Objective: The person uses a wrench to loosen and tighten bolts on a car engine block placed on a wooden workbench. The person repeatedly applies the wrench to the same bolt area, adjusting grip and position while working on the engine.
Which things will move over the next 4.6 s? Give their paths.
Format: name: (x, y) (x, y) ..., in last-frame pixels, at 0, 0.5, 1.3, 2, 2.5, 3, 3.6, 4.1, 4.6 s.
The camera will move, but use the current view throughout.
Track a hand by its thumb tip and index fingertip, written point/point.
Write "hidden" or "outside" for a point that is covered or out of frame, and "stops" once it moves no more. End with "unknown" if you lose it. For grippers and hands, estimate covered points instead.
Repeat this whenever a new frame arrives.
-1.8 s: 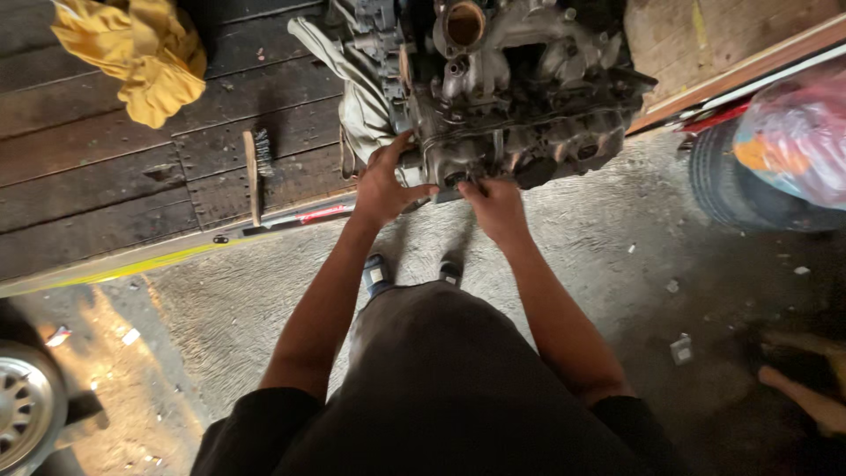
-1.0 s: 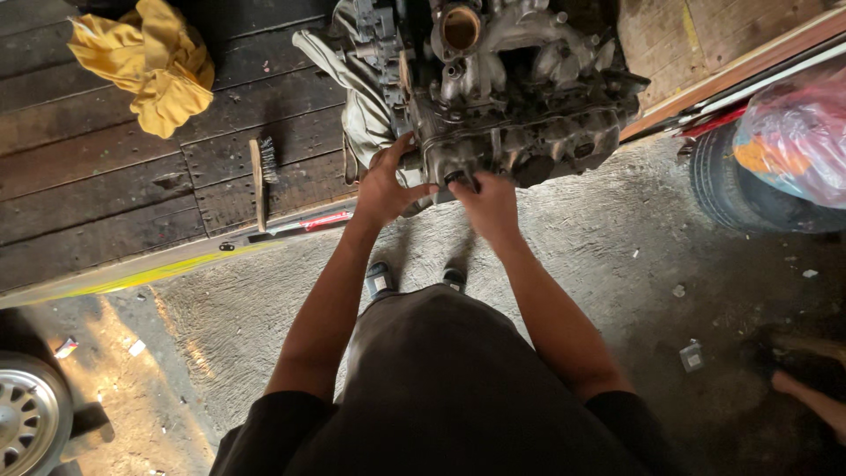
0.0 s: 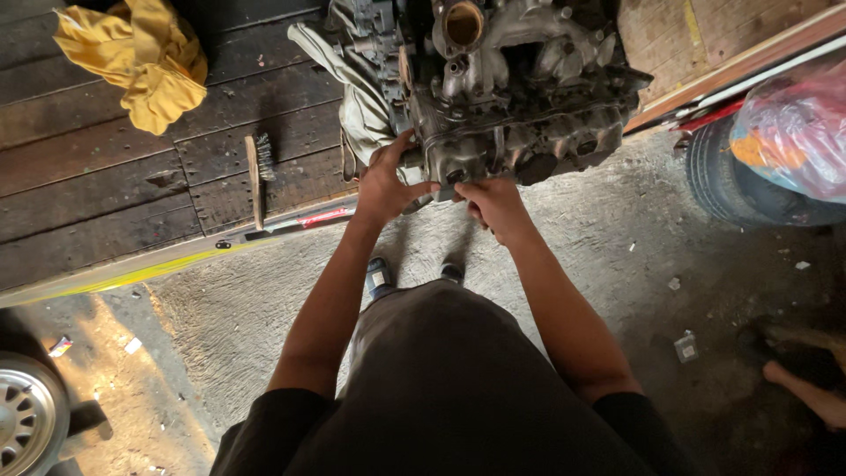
small metal wrench: (475, 184) (474, 185) (508, 190) (543, 195) (435, 194) (349, 197) (328, 174) (336, 188) (332, 170)
thin metal engine fitting: hidden hidden hidden (517, 247) (346, 224) (241, 200) (223, 164) (228, 161) (239, 165)
left hand: (437, 192)/(408, 129) (438, 189)/(409, 130) (468, 193)/(443, 123) (466, 198)/(445, 122) (371, 180)/(366, 157) (284, 219)/(277, 212) (276, 191)/(255, 168) (305, 199)/(299, 178) (307, 184)/(298, 168)
right hand: (457, 186)/(456, 200) (457, 186)/(466, 202) (460, 182)/(467, 195) (529, 199)/(520, 212) (423, 199)/(417, 202) (338, 204)/(340, 207) (317, 178)/(321, 175) (324, 196)/(328, 190) (326, 173)/(331, 171)

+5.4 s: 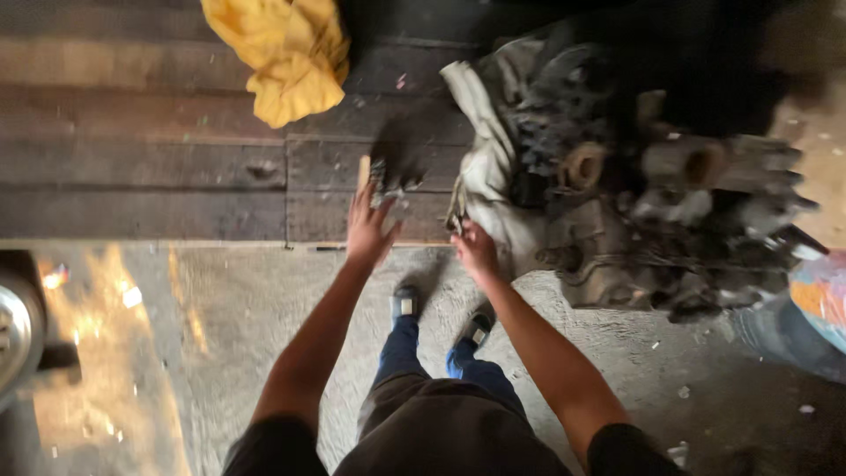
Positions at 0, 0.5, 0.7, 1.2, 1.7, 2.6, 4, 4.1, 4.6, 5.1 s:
small metal wrench: (459, 227) (529, 314) (558, 318) (579, 316) (574, 313) (567, 309) (572, 307) (572, 306) (563, 301) (549, 306)
left hand: (402, 222)/(394, 195) (421, 323)/(409, 301) (469, 322)/(456, 291) (538, 330)/(531, 286) (537, 316)/(535, 234) (536, 312)/(536, 233) (539, 313)/(542, 234) stops
right hand: (450, 236)/(454, 224) (537, 329)/(530, 309) (563, 331)/(559, 319) (581, 328)/(579, 311) (579, 325)/(579, 310) (573, 320)/(570, 305) (579, 322)/(578, 311) (580, 320)/(578, 310) (558, 310)/(559, 307) (546, 313)/(540, 310)

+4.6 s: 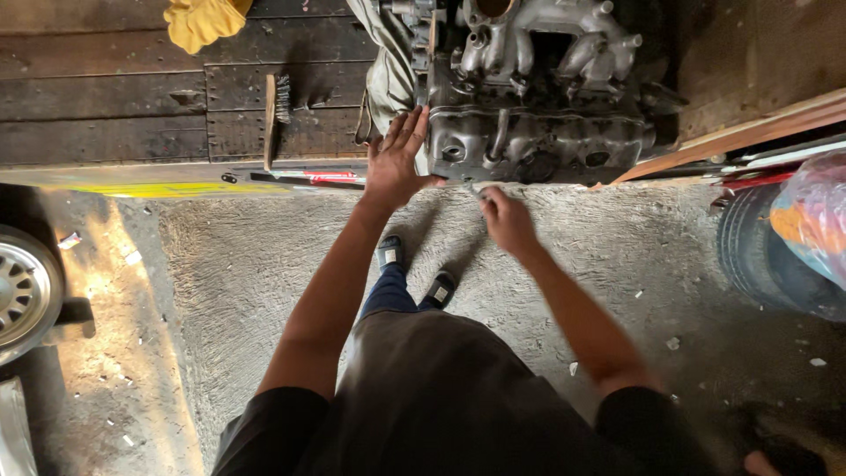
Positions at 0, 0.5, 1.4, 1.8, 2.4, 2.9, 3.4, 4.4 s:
small metal wrench: (482, 194) (467, 197) (466, 197) (465, 195) (466, 193) (468, 192) stops
right hand: (478, 203)/(481, 201) (463, 203)/(460, 204) (462, 201)/(457, 203) (466, 198)/(456, 207) (464, 194)/(460, 206) (464, 197)/(463, 207) (466, 194)/(464, 199) (475, 196)/(482, 200)

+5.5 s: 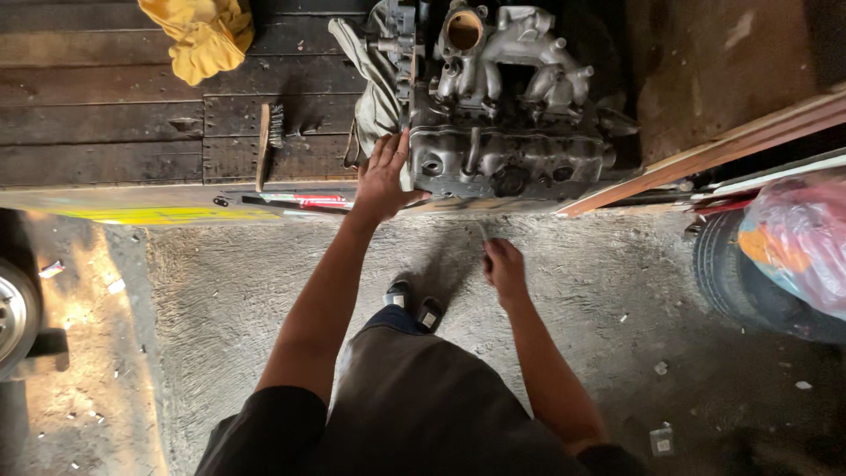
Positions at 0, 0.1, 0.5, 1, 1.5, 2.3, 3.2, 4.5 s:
small metal wrench: (484, 237) (466, 228) (446, 218) (450, 215) (453, 213) (464, 215) (467, 201) (459, 217)
right hand: (490, 243)/(483, 247) (468, 234)/(461, 239) (448, 226)/(442, 231) (453, 223)/(446, 229) (454, 222)/(449, 228) (464, 218)/(462, 218) (469, 208)/(471, 209) (459, 228)/(457, 222)

